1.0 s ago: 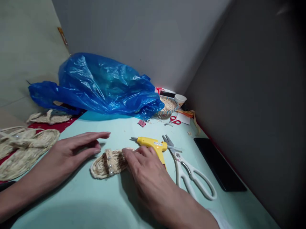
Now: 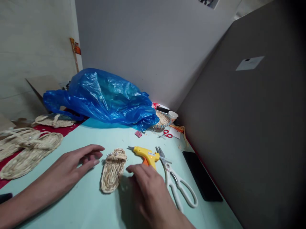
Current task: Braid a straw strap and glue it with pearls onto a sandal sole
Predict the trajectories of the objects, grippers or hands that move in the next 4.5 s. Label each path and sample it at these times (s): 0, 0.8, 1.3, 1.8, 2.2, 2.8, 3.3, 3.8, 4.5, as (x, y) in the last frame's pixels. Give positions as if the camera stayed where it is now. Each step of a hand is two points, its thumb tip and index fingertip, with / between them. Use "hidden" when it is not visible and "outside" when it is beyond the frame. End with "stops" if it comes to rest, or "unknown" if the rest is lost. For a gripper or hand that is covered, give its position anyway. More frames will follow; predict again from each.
small woven straw sandal with pearl strap: (113, 170) (111, 172) (113, 170) (115, 168) (113, 170) (110, 171) (110, 175) (110, 176) (113, 176)
left hand: (102, 155)/(102, 150) (114, 166)/(113, 152) unknown
right hand: (131, 180)/(123, 176) (124, 171)/(121, 167) (135, 157)/(132, 157) (127, 157)/(125, 166) (126, 161)/(125, 168) (121, 167)/(121, 173) (119, 165)/(120, 175) (127, 157)/(125, 159) (128, 167)/(125, 169)

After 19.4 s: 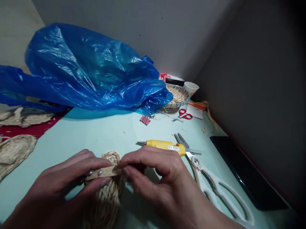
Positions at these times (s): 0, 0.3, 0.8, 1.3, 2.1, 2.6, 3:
small woven straw sandal with pearl strap: (105, 190) (105, 190) (107, 192) (108, 193) (109, 194) (111, 193) (114, 190)
left hand: (106, 177)/(111, 166) (108, 176)/(111, 169) (107, 177)/(116, 164) (105, 179)/(112, 169) (107, 180)/(112, 174) unknown
right hand: (127, 172)/(113, 178) (122, 170)/(110, 170) (117, 174)/(113, 177) (115, 171)/(113, 177) (116, 172)/(120, 186) (115, 175)/(118, 171) (128, 161)/(127, 163)

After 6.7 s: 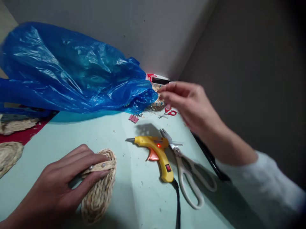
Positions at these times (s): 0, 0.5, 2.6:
small woven straw sandal with pearl strap: (99, 186) (115, 181) (114, 188)
left hand: (104, 168)/(109, 163) (107, 172)/(105, 166) (113, 176)/(110, 171)
right hand: (162, 93)/(159, 93) (126, 162)/(134, 157) (125, 168)/(128, 177)

